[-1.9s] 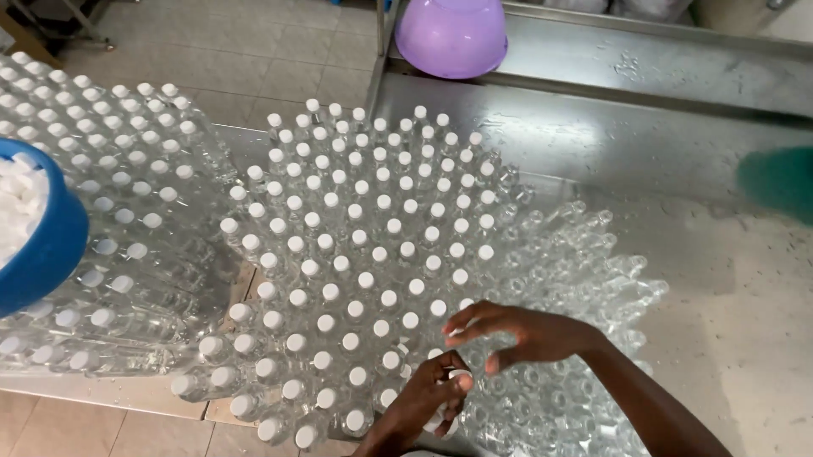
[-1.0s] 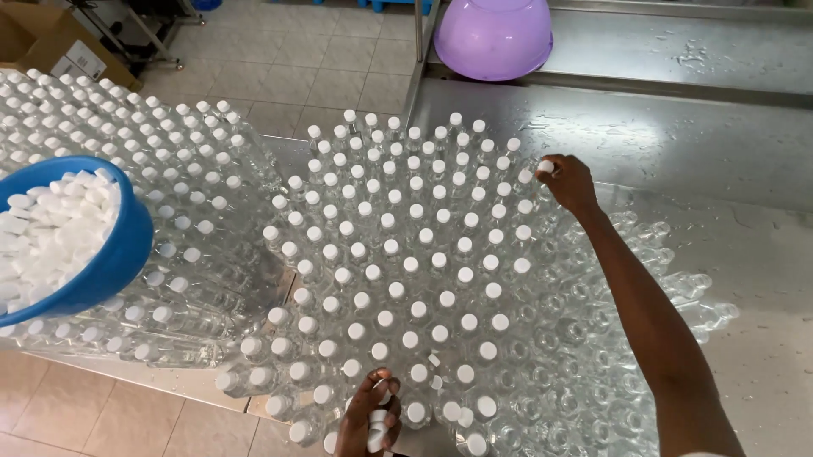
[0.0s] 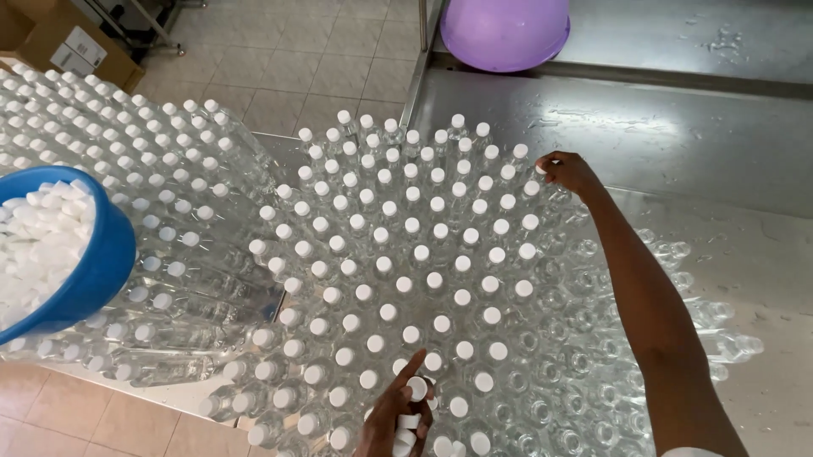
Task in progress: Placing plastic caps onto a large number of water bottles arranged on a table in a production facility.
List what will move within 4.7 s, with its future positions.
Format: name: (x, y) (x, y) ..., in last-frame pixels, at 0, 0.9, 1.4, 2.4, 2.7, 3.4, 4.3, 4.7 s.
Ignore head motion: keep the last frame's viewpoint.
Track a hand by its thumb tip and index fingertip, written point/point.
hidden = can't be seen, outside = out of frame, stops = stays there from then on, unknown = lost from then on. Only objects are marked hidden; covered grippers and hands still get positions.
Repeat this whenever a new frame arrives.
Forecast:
handful of white bottle caps: (406, 429) (385, 414) (375, 407) (412, 389) (416, 400) (433, 418) (390, 386) (403, 385)
white bottle cap: (417, 388) (463, 435) (552, 205) (555, 210) (557, 206) (572, 195) stops
white bottle cap: hidden hidden hidden hidden (430, 399) (479, 358) hidden hidden
left hand: (409, 386)/(423, 354) (478, 428)/(485, 403) (351, 375)/(374, 384) (413, 386)/(407, 371) (427, 396)/(416, 395) (436, 392)/(436, 403) (385, 371)/(392, 366) (402, 378)/(410, 350)
right hand: (544, 165)/(537, 166) (466, 444)/(452, 406) (546, 214)/(551, 195) (552, 201)/(547, 206) (550, 209)/(558, 193) (485, 369)/(465, 337) unknown

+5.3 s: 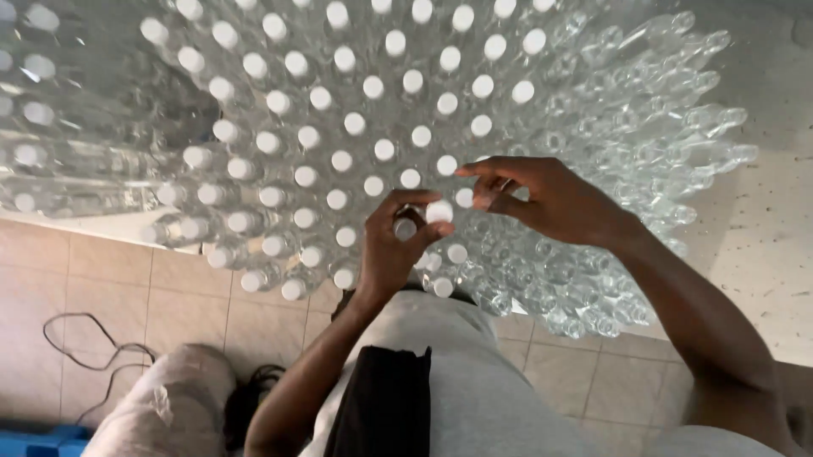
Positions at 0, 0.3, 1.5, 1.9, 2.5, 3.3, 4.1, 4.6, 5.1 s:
handful of white bottle caps: (405, 228) (425, 234) hidden hidden hidden hidden hidden hidden hidden
white bottle cap: (440, 212) (467, 218) outside outside stops
white bottle cap: hidden hidden (426, 206) (460, 187) (517, 210) (575, 17) (584, 13) stops
white bottle cap: hidden hidden hidden hidden hidden (435, 234) (507, 140) (550, 83) (568, 53)
left hand: (452, 226)/(434, 196) (478, 236)/(463, 204) (434, 213)/(421, 202) (458, 195)/(464, 199) (497, 244)/(506, 234) (447, 235)/(450, 227) (523, 220)/(497, 197) (492, 215)/(469, 178) (383, 299)/(386, 294)
right hand: (482, 194)/(462, 167) (467, 217)/(454, 188) outside outside (521, 215)/(504, 194) (571, 6)/(561, 14) (531, 172)/(509, 146) (554, 88)/(549, 70) (575, 44)/(563, 44)

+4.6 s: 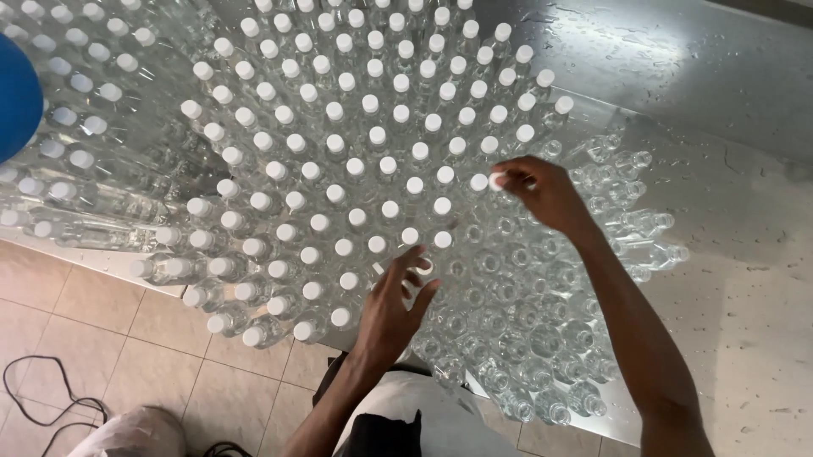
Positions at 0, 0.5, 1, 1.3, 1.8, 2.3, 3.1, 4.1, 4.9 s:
white bottle cap: (498, 182) (519, 160) (525, 161) (516, 164) stops
clear bottle with white cap: hidden (400, 348) (400, 348) (400, 348) (376, 349) (361, 368) (393, 365) (400, 362) hidden
left hand: (434, 286)/(417, 250) (336, 362)/(341, 358) (384, 342)/(370, 309) (373, 342)/(372, 303) (367, 327)/(364, 329) (358, 310)/(367, 284) (370, 328)/(377, 293) (354, 293)/(388, 268) (366, 398)/(374, 395)
right hand: (497, 185)/(495, 171) (521, 154)/(515, 154) (526, 156)/(526, 149) (445, 254)/(441, 229) (380, 342)/(383, 309) (352, 396)/(352, 367) (351, 418)/(356, 393) (364, 418)/(365, 394) (383, 402)/(394, 370)

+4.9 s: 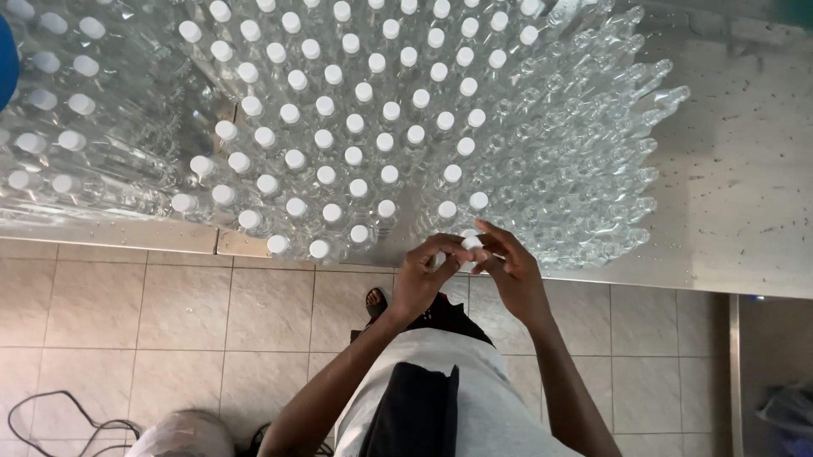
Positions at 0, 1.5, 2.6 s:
white bottle cap: (471, 244) (500, 159) (495, 147)
left hand: (461, 254)/(469, 247) (513, 184)/(500, 155) (516, 288)/(511, 282)
right hand: (478, 253)/(478, 225) (505, 162)/(494, 151) (493, 146)/(490, 142)

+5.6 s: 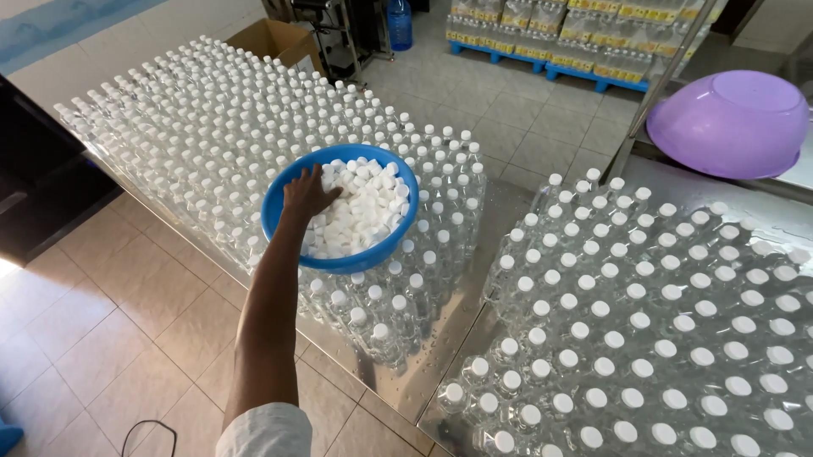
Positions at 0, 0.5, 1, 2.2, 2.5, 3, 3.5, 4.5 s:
handful of white bottle caps: hidden (301, 168) (406, 222) outside outside outside outside outside
left hand: (341, 190)/(320, 175) (311, 175)/(303, 161) (412, 202)/(414, 203) outside outside outside outside outside

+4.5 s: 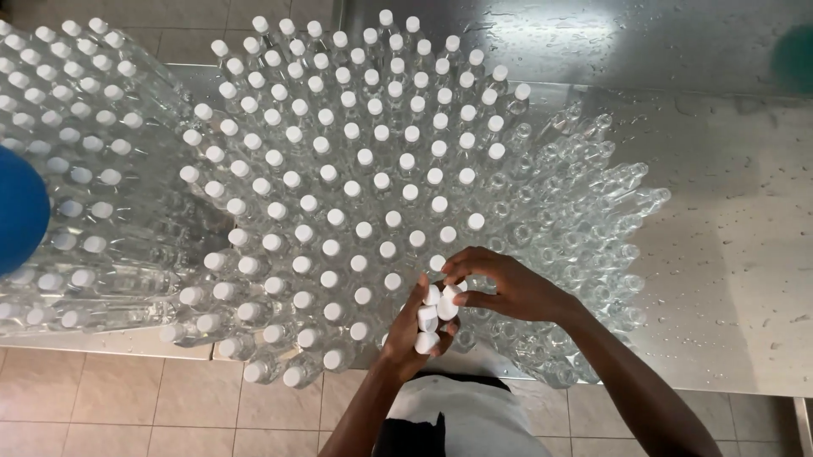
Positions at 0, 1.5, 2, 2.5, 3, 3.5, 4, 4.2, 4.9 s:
handful of white bottle caps: (432, 317) (440, 291) (446, 302) (423, 298) (432, 297) (455, 282) (460, 297) (453, 294) (435, 291)
white bottle cap: (453, 294) (500, 183) stops
white bottle cap: hidden hidden (464, 284) (525, 126) stops
white bottle cap: hidden hidden hidden hidden hidden hidden (476, 255) (520, 166) (524, 161)
left hand: (421, 275)/(458, 285) (424, 252)/(449, 263) (441, 255)/(467, 275) (411, 262)/(436, 276) (418, 260)/(444, 275) (450, 247)/(467, 267) (468, 260)/(482, 278) (455, 262)/(467, 271) (439, 273)/(444, 267)
right hand: (455, 297)/(446, 282) (497, 177)/(499, 172) (471, 286)/(462, 278) (526, 121)/(521, 124) (525, 123)/(519, 128) (517, 138)/(530, 112) (479, 266)/(461, 247) (517, 178)/(510, 153) (523, 158)/(513, 158)

